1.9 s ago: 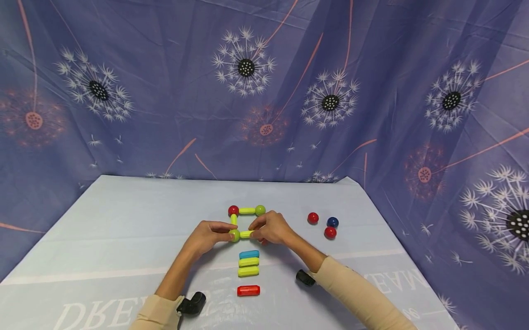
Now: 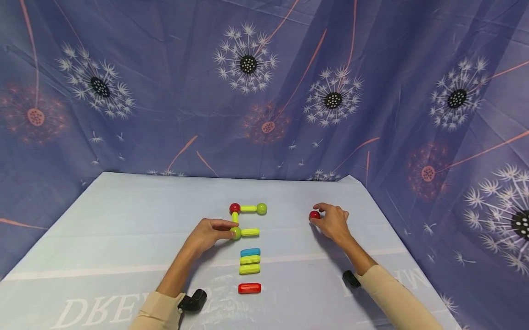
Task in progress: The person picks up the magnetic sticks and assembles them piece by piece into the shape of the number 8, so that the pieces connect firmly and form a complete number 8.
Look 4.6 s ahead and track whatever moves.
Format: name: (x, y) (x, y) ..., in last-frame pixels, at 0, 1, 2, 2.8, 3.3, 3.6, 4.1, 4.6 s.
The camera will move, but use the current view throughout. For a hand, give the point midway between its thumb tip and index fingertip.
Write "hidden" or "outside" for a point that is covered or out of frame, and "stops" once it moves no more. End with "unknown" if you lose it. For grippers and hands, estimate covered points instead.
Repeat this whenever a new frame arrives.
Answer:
red magnetic ball: (315, 216) (303, 216) (271, 230) (266, 230) stops
right hand: (314, 214) (301, 218) (269, 232) (263, 233) (263, 233) (264, 229) (254, 243) (249, 252)

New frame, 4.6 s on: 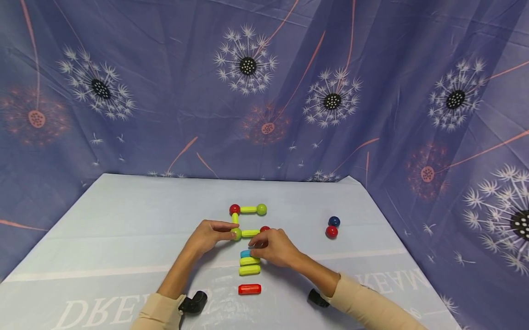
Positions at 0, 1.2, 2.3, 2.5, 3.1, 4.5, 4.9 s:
blue magnetic stick: (249, 253) (249, 251) (255, 234) (257, 231) (264, 215) stops
right hand: (249, 253) (249, 253) (254, 234) (255, 231) (261, 216) (262, 214) (264, 211)

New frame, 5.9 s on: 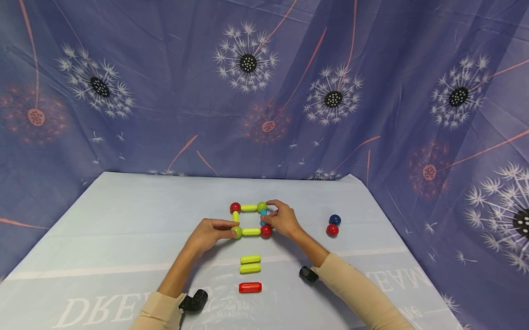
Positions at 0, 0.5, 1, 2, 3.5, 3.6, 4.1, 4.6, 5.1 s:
right hand: (263, 212) (263, 212) (263, 211) (264, 207) (245, 251) (246, 254) (248, 262) stops

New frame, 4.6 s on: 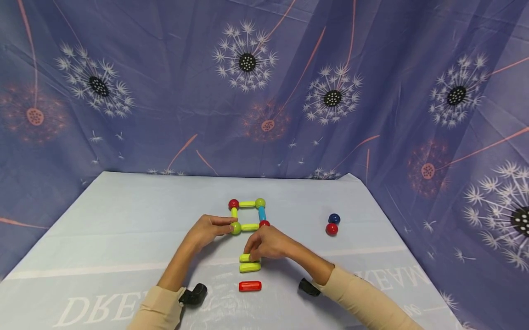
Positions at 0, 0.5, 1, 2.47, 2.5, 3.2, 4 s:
yellow-green magnetic stick: (249, 258) (247, 256) (246, 249) (240, 242) (240, 242) (238, 241) (235, 241)
right hand: (247, 260) (245, 259) (246, 251) (238, 242) (238, 242) (237, 246) (234, 247)

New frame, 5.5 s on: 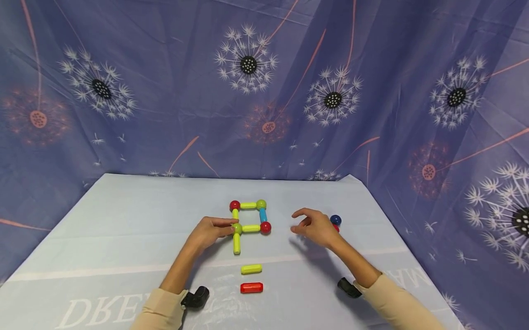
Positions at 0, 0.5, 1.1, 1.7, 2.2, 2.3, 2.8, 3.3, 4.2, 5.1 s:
red magnetic ball: (336, 228) (334, 229) (332, 230) (328, 230) (305, 226) (298, 227) (262, 239) (243, 252) (239, 256) (238, 258)
right hand: (292, 225) (319, 222) (332, 230) (327, 231) (303, 228) (296, 230) (259, 243) (238, 256) (234, 261) (234, 261)

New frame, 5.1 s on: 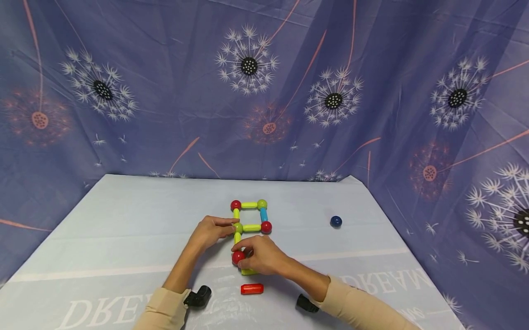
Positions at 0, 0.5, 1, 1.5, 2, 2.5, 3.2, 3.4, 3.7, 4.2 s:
yellow-green magnetic stick: (250, 271) (250, 271) (251, 270) (251, 269) (253, 267) (257, 259) (256, 256) (256, 256) (254, 258) (254, 251)
right hand: (234, 262) (242, 258) (250, 271) (250, 275) (252, 273) (256, 265) (255, 262) (255, 262) (253, 262) (254, 257)

